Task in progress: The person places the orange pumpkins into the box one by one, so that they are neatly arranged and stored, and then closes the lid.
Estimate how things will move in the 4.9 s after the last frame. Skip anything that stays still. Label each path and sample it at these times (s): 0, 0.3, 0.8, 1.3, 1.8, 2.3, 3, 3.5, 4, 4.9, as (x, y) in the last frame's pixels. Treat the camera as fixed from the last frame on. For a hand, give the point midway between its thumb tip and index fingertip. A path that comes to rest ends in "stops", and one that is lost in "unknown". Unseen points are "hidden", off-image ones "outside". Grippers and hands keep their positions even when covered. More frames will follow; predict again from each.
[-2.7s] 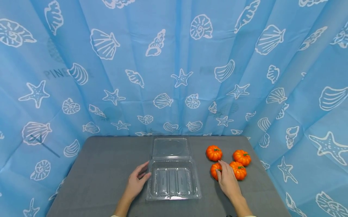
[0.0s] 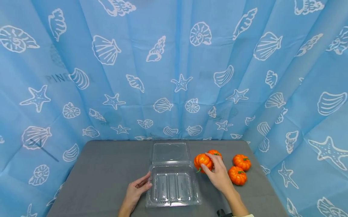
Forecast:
small orange pumpkin: (203, 163) (196, 163) (186, 169) (176, 175) (166, 181) (161, 188) stops
right hand: (207, 159) (200, 162) (189, 168) (180, 175) (171, 181) (166, 188) (164, 186) (164, 182) (166, 178) (181, 168)

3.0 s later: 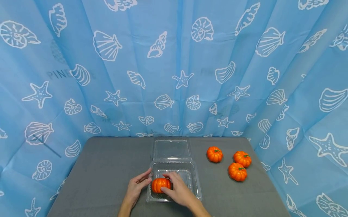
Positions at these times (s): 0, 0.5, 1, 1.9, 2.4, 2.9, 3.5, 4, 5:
right hand: (165, 182) (165, 178) (167, 173) (182, 164) (193, 156) (203, 152) (211, 149) stops

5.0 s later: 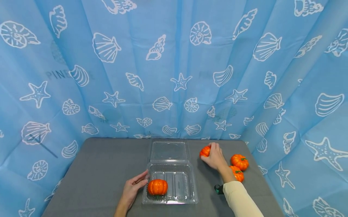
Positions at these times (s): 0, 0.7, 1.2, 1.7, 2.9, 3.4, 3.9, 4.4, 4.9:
small orange pumpkin: (207, 153) (200, 149) (193, 150) (184, 153) (164, 166) (161, 169) (159, 170) stops
right hand: (209, 151) (200, 148) (195, 147) (185, 151) (169, 166) (165, 169) stops

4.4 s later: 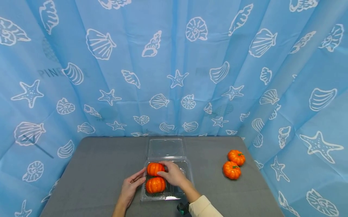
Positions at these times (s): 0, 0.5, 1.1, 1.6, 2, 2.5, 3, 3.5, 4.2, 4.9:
right hand: (161, 168) (161, 166) (166, 158) (175, 155) (182, 155) (189, 156) (200, 155) (214, 157) (224, 162) (228, 167)

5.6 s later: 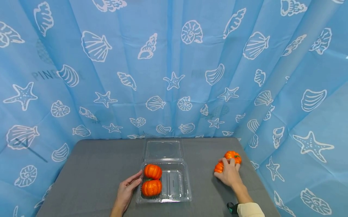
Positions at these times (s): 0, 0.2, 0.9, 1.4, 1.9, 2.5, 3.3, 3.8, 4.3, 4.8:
small orange pumpkin: (221, 168) (221, 167) (210, 160) (205, 159) (196, 160) (186, 163) (176, 176) (173, 182) (171, 186) (171, 187)
right hand: (222, 168) (221, 167) (213, 158) (208, 156) (200, 158) (190, 161) (180, 174) (176, 180) (174, 185) (174, 187)

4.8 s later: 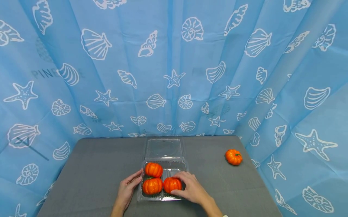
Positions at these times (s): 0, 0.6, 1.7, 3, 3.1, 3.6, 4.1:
right hand: (174, 185) (176, 178) (187, 166) (206, 157) (208, 156) (218, 151) (224, 151)

